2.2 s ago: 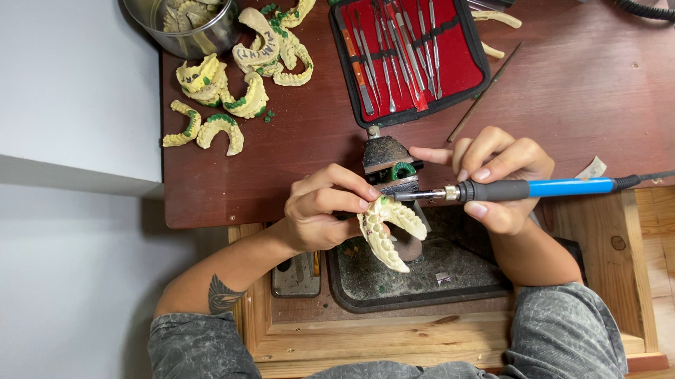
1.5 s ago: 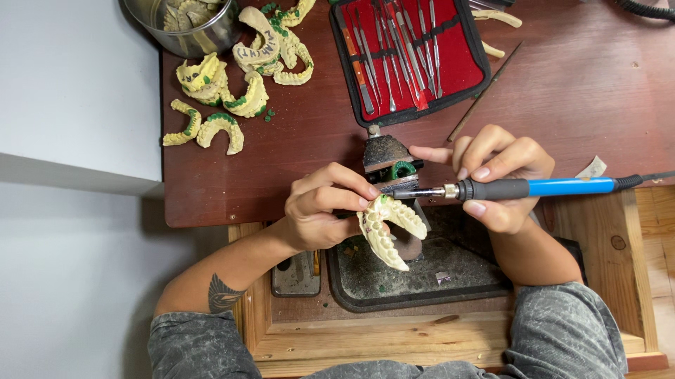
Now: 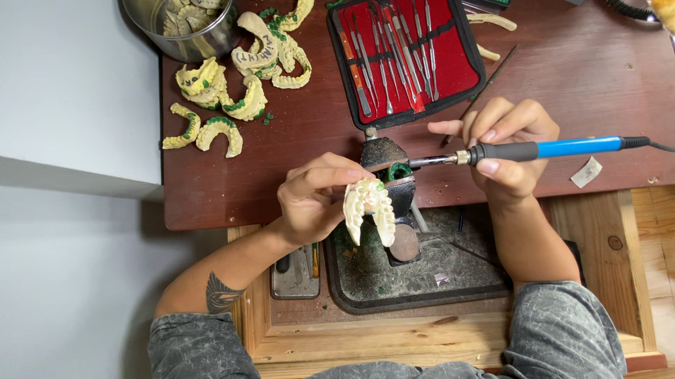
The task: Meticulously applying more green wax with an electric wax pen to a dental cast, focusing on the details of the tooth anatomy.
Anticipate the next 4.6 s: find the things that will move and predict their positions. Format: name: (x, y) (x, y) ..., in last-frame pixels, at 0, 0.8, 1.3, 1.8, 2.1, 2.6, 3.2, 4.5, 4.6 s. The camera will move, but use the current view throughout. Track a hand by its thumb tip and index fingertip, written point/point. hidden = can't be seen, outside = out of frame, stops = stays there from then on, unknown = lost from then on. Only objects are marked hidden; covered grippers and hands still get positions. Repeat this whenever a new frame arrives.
cream dental cast with green wax spot: (369, 205) (368, 200) (371, 204) (370, 204) (373, 207) (378, 212) (381, 216) stops
blue and grey electric wax pen: (530, 151) (528, 151) (530, 151) (529, 151) (532, 151) (522, 185) (511, 193) stops
left hand: (360, 200)/(358, 180) (356, 204)/(356, 175) (356, 210)/(358, 182) (357, 208)/(355, 180) (360, 209)/(356, 183) (367, 215)/(355, 194) (369, 218)/(361, 207) stops
right hand: (481, 160)/(494, 143) (480, 161)/(491, 141) (480, 160)/(491, 141) (481, 159)/(490, 140) (483, 160)/(495, 140) (476, 197)/(489, 174) (462, 205)/(478, 183) stops

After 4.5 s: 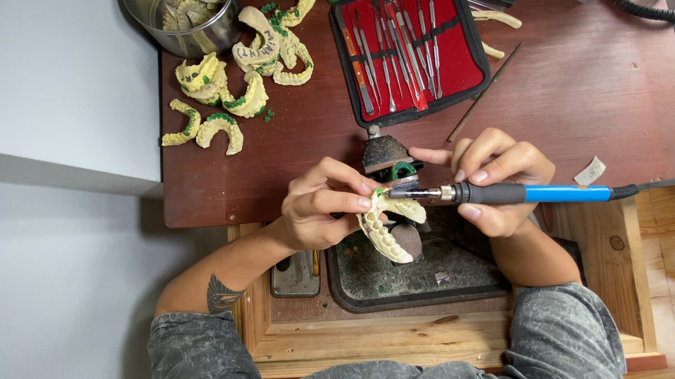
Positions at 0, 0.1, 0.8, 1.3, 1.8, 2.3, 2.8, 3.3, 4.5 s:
cream dental cast with green wax spot: (385, 217) (385, 217) (386, 216) (386, 215) (385, 216) (386, 216) (385, 216) (385, 216) (374, 206)
blue and grey electric wax pen: (516, 194) (515, 193) (514, 194) (516, 193) (517, 193) (515, 193) (517, 193) (525, 190) (548, 152)
left hand: (373, 219)/(366, 208) (373, 219)/(366, 208) (371, 217)/(366, 208) (371, 219)/(366, 205) (376, 219)/(367, 205) (370, 218)/(364, 207) (371, 218)/(366, 207) (371, 217)/(366, 205) (360, 204)/(364, 174)
right hand: (465, 206)/(481, 184) (466, 206)/(480, 184) (465, 207)/(480, 184) (466, 206)/(482, 184) (468, 205)/(483, 183) (467, 207)/(481, 184) (468, 205)/(482, 183) (478, 202)/(491, 179) (498, 162)/(507, 142)

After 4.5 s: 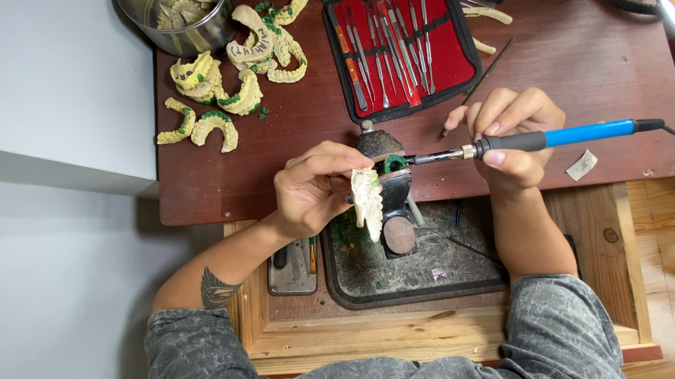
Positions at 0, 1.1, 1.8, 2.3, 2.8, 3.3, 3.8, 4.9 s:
blue and grey electric wax pen: (538, 141) (540, 140) (541, 141) (538, 150) (515, 172) (511, 174) stops
left hand: (353, 196)/(357, 166) (353, 191)/(357, 159) (353, 194)/(359, 163) (354, 195)/(360, 162) (352, 202)/(354, 177) (357, 195)/(361, 165) (356, 180)/(364, 161) (357, 181)/(363, 163)
right hand: (489, 153)/(497, 133) (490, 152)/(500, 130) (491, 154)/(503, 131) (494, 163)/(504, 140) (469, 187)/(481, 165) (466, 187)/(476, 168) stops

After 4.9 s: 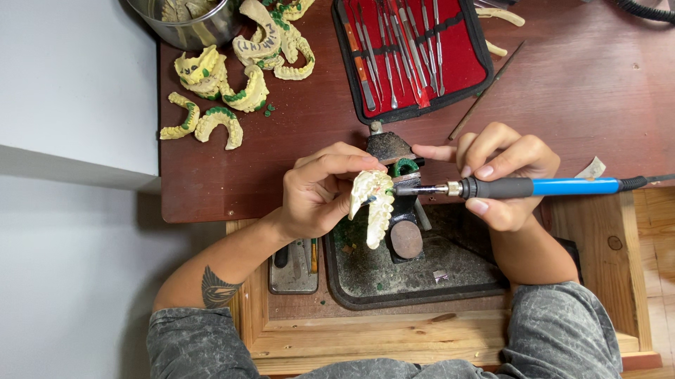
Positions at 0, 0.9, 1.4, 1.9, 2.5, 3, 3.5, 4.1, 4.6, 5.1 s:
blue and grey electric wax pen: (523, 187) (523, 189) (524, 187) (523, 187) (525, 186) (523, 187) (524, 187) (524, 187) (549, 156) (554, 136)
left hand: (366, 185)/(374, 166) (362, 193)/(369, 169) (366, 197)/(368, 173) (363, 200)/(370, 172) (364, 200)/(369, 174) (364, 200)/(369, 174) (364, 200)/(369, 174) (364, 200)/(369, 174) (361, 190)/(367, 170) (360, 187)/(370, 164)
right hand: (475, 198)/(488, 179) (476, 199)/(489, 179) (476, 199)/(491, 177) (476, 199)/(489, 177) (478, 196)/(492, 176) (476, 198)/(490, 178) (477, 198)/(489, 178) (477, 198)/(489, 178) (499, 164)/(522, 137) (507, 146)/(513, 122)

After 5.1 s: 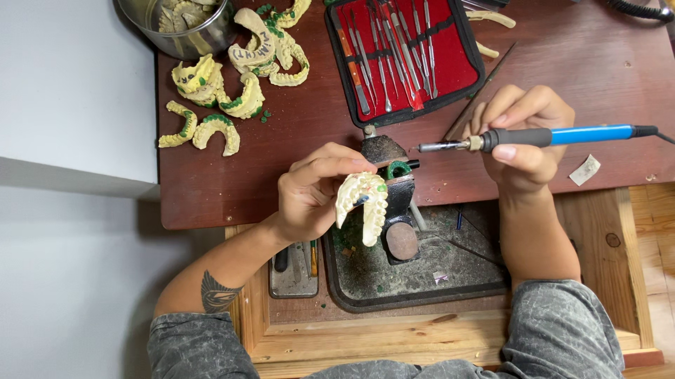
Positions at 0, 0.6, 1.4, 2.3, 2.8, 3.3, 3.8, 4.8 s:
cream dental cast with green wax spot: (364, 201) (373, 209) (373, 208) (373, 205) (367, 204) (375, 207) (382, 213) (386, 218)
blue and grey electric wax pen: (543, 137) (540, 141) (540, 139) (540, 138) (541, 137) (541, 137) (540, 138) (519, 186)
left hand: (354, 191)/(363, 169) (369, 206)/(366, 177) (366, 206)/(365, 180) (365, 203)/(365, 176) (359, 195)/(367, 171) (368, 206)/(364, 178) (372, 216)/(362, 189) (373, 223)/(363, 203)
right hand: (498, 148)/(503, 124) (491, 154)/(496, 133) (490, 151)/(496, 132) (491, 149)/(497, 130) (492, 147)/(498, 130) (493, 147)/(498, 130) (491, 149)/(495, 130) (471, 200)/(480, 178)

